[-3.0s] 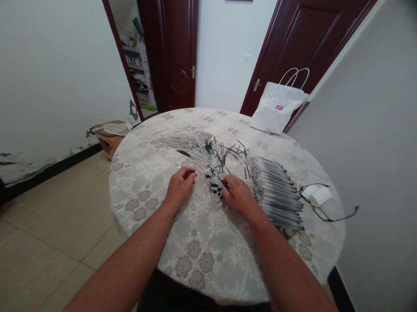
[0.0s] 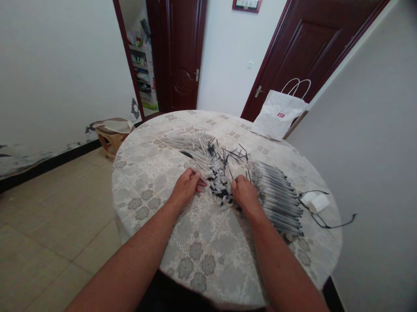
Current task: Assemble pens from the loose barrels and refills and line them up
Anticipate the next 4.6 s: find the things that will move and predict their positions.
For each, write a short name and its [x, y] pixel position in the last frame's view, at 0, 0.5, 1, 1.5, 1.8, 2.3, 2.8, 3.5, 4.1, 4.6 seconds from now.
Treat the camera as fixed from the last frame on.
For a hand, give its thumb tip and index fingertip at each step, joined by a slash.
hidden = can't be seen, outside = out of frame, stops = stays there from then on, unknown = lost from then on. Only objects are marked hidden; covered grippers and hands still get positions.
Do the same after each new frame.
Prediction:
black pen refill: [231, 173] [218, 179] [214, 183] [210, 183] hidden hidden hidden hidden hidden hidden
left hand: [202, 173]/[201, 176] [198, 170]/[196, 173] [199, 170]/[197, 173] [202, 174]/[202, 176] [209, 183]/[207, 184] [193, 170]/[196, 172] [197, 171]/[197, 174] [198, 172]/[198, 174] [202, 175]/[200, 176] [205, 178]/[204, 177]
right hand: [236, 182]/[237, 184] [224, 187]/[224, 187] [222, 191]/[222, 191] [218, 191]/[212, 184] [215, 190]/[216, 191] [229, 185]/[228, 185] [224, 202]/[223, 199] [222, 198]/[224, 196] [222, 197]/[223, 196] [219, 188]/[219, 187]

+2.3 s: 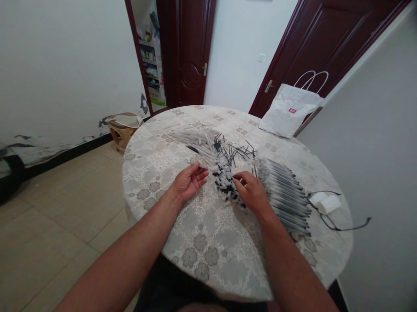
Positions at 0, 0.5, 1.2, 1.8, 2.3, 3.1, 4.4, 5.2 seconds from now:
clear pen barrel: [199, 168] [201, 170] [201, 170] [202, 170] [206, 172] stops
left hand: [198, 164]/[201, 166] [202, 165]/[202, 168] [204, 166]/[204, 168] [207, 169]/[205, 170] [210, 172]/[209, 171] [213, 175]/[213, 173] stops
right hand: [234, 180]/[233, 180] [228, 197]/[228, 194] [226, 193]/[228, 191] [226, 192]/[228, 192] [223, 182]/[224, 181] [222, 183]/[222, 181] [223, 183]/[222, 185] [225, 182]/[224, 184]

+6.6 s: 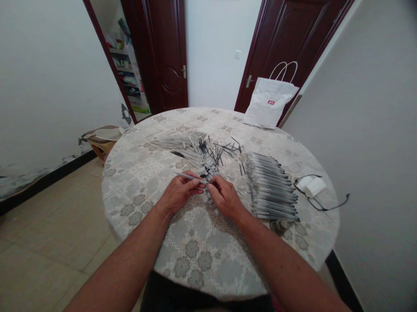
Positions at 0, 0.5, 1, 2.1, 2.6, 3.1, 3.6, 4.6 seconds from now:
clear pen barrel: [192, 178] [194, 179] [219, 162] [198, 178] [198, 179] [197, 180] [197, 178] [270, 196]
left hand: [200, 181]/[201, 180] [203, 183]/[202, 183] [209, 193]/[210, 186] [184, 171]/[180, 171] [186, 172]/[183, 172] [186, 171]/[185, 173] [189, 170]/[188, 170] [204, 182]/[205, 182]
right hand: [209, 185]/[209, 190] [209, 186]/[208, 184] [226, 174]/[224, 170] [215, 187]/[212, 186] [211, 188]/[209, 186] [208, 187]/[206, 189] [206, 184]/[207, 188] [277, 200]/[272, 198]

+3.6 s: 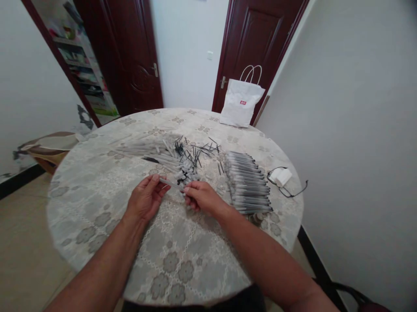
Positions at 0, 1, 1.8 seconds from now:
clear pen barrel: [172, 185] [245, 193] hidden
left hand: [162, 177]/[161, 178] [180, 189]/[182, 188] [163, 179]/[164, 180]
right hand: [183, 190]/[183, 194] [252, 195]/[248, 194] [213, 189]/[208, 190]

